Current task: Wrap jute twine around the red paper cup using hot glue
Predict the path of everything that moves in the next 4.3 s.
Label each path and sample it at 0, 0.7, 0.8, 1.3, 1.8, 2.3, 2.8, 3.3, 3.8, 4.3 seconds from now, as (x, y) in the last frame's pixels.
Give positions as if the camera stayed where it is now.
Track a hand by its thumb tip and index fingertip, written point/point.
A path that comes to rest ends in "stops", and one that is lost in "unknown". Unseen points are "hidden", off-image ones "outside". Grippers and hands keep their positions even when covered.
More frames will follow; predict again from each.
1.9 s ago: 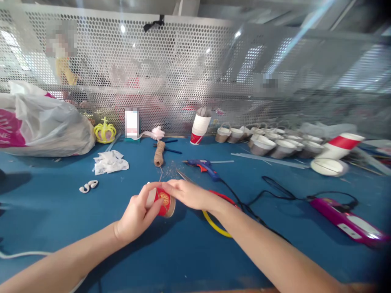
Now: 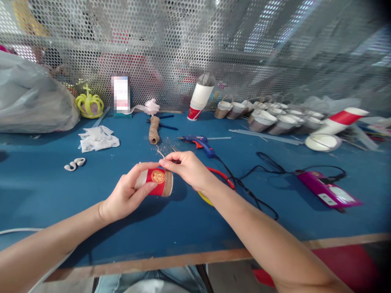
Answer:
small red paper cup: (156, 181) (150, 171) (150, 170) (156, 182) (155, 179) (157, 182) (158, 183) (154, 183) (150, 176) (149, 173)
jute twine spool: (154, 129) (154, 129) (154, 129) (154, 129) (151, 120) (133, 117) (142, 129) (144, 133) stops
left hand: (153, 182)/(157, 166) (150, 170)/(147, 154) (146, 164)/(145, 150) (154, 182)/(161, 170) (153, 179)/(161, 171) (154, 181)/(162, 169) (155, 182)/(162, 170) (154, 176)/(156, 174) (149, 170)/(149, 171) (147, 166)/(145, 166)
right hand: (158, 163)/(160, 167) (158, 176)/(157, 164) (157, 181)/(156, 161) (159, 148)/(154, 164) (150, 126)/(147, 124) (134, 122)/(129, 119) (146, 141)/(150, 148) (155, 146)/(155, 151) (201, 148)/(202, 150) (195, 164)/(192, 159)

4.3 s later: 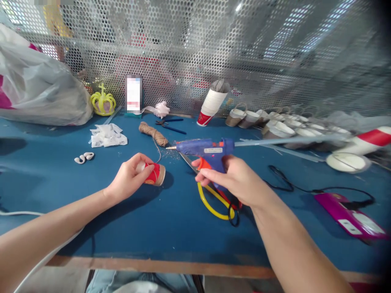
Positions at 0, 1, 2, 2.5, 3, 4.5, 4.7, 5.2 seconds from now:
blue hot glue gun: (208, 152) (190, 177) (190, 178) (191, 179) (191, 178) (193, 172) (193, 174) (191, 180)
right hand: (201, 170)/(199, 164) (187, 185)/(190, 189) (188, 185)/(195, 192) (190, 185)/(194, 193) (191, 185)/(192, 191) (190, 181)/(194, 189) (190, 184)/(193, 188) (189, 188)/(193, 193)

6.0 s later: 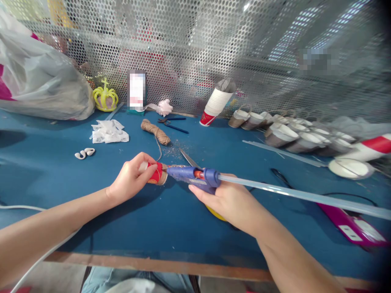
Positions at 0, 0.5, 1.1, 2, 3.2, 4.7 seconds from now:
blue hot glue gun: (197, 176) (198, 178) (199, 177) (199, 172) (197, 181) (213, 145)
left hand: (155, 166)/(153, 166) (155, 166)/(153, 166) (155, 169)/(154, 168) (154, 174)/(154, 172) (155, 168)/(153, 168) (157, 180)/(158, 178)
right hand: (193, 186)/(195, 190) (193, 187)/(195, 192) (194, 186)/(195, 189) (194, 180)/(199, 189) (195, 189)/(195, 195) (171, 147)/(170, 163)

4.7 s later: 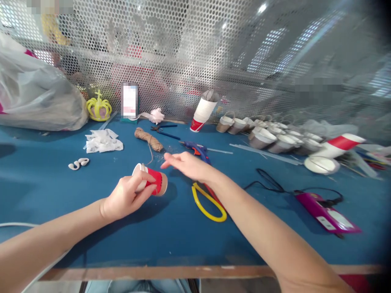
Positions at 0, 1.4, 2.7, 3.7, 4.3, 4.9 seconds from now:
small red paper cup: (153, 181) (154, 187) (153, 188) (145, 172) (148, 175) (150, 176)
left hand: (151, 186)/(152, 184) (152, 185)/(152, 173) (149, 186)/(150, 176) (142, 165)/(141, 160) (147, 171)/(146, 166) (150, 172)/(154, 163)
right hand: (163, 154)/(163, 169) (162, 156)/(160, 158) (158, 160)/(157, 163) (162, 160)/(165, 169) (155, 182)/(160, 180) (163, 176)/(166, 181)

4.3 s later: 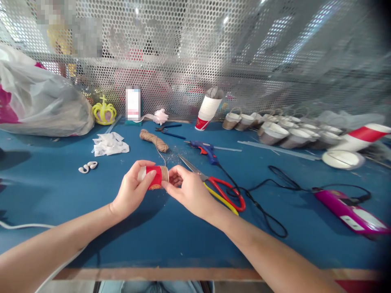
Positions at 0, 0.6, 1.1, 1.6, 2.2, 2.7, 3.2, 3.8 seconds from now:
small red paper cup: (155, 177) (157, 178) (158, 179) (159, 184) (157, 180) stops
blue hot glue gun: (207, 150) (207, 150) (207, 150) (206, 149) (207, 163) (195, 178) (194, 182) (192, 184)
left hand: (154, 172)/(153, 168) (157, 174)/(160, 164) (156, 175)/(159, 172) (157, 179)/(159, 176) (154, 175)/(156, 172) stops
right hand: (163, 183)/(168, 181) (171, 177)/(173, 182) (168, 185)/(171, 189) (204, 147)/(206, 145) (198, 177)/(196, 176) (191, 189)/(202, 200) (191, 189)/(198, 197) (191, 192)/(198, 198)

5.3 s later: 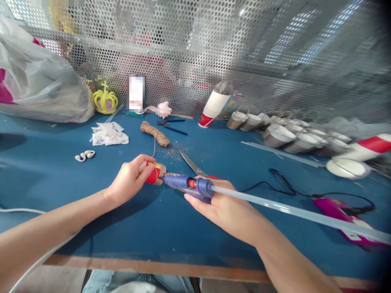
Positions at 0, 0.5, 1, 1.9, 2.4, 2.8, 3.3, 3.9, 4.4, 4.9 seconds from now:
blue hot glue gun: (191, 186) (195, 176) (196, 175) (197, 175) (195, 173) (197, 179) (224, 140) (202, 143) (211, 147) (211, 147)
left hand: (153, 165)/(153, 163) (153, 171)/(156, 167) (154, 172)/(157, 167) (154, 172)/(158, 168) (153, 172)/(157, 167) (153, 171)/(156, 167) (152, 170)/(155, 167) (153, 173)/(158, 169) (154, 171)/(156, 163) (153, 164)/(153, 162)
right hand: (189, 193)/(195, 199) (191, 184)/(201, 194) (190, 183)/(206, 199) (191, 185)/(204, 198) (191, 184)/(201, 196) (192, 190)/(200, 199) (214, 146)/(217, 151) (195, 141)/(197, 150) (160, 146)/(160, 149) (168, 141)/(168, 145)

